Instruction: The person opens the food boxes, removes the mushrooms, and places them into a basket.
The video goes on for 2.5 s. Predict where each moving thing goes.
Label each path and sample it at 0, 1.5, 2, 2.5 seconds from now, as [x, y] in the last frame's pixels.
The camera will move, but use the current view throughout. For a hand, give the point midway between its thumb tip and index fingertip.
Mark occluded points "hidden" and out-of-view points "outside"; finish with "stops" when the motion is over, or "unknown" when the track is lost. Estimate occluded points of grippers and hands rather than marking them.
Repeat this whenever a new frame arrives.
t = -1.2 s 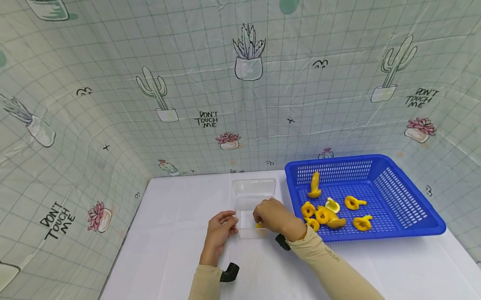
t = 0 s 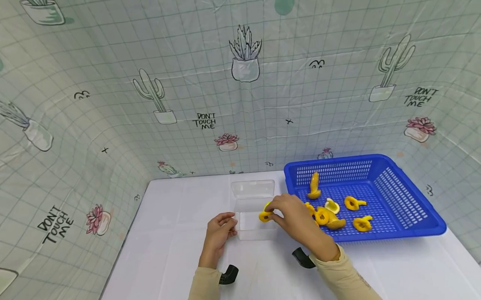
yellow toy mushroom: [265, 214] [335, 207] [346, 202] [348, 194]
right hand: [269, 214] [338, 210] [349, 206] [351, 196]

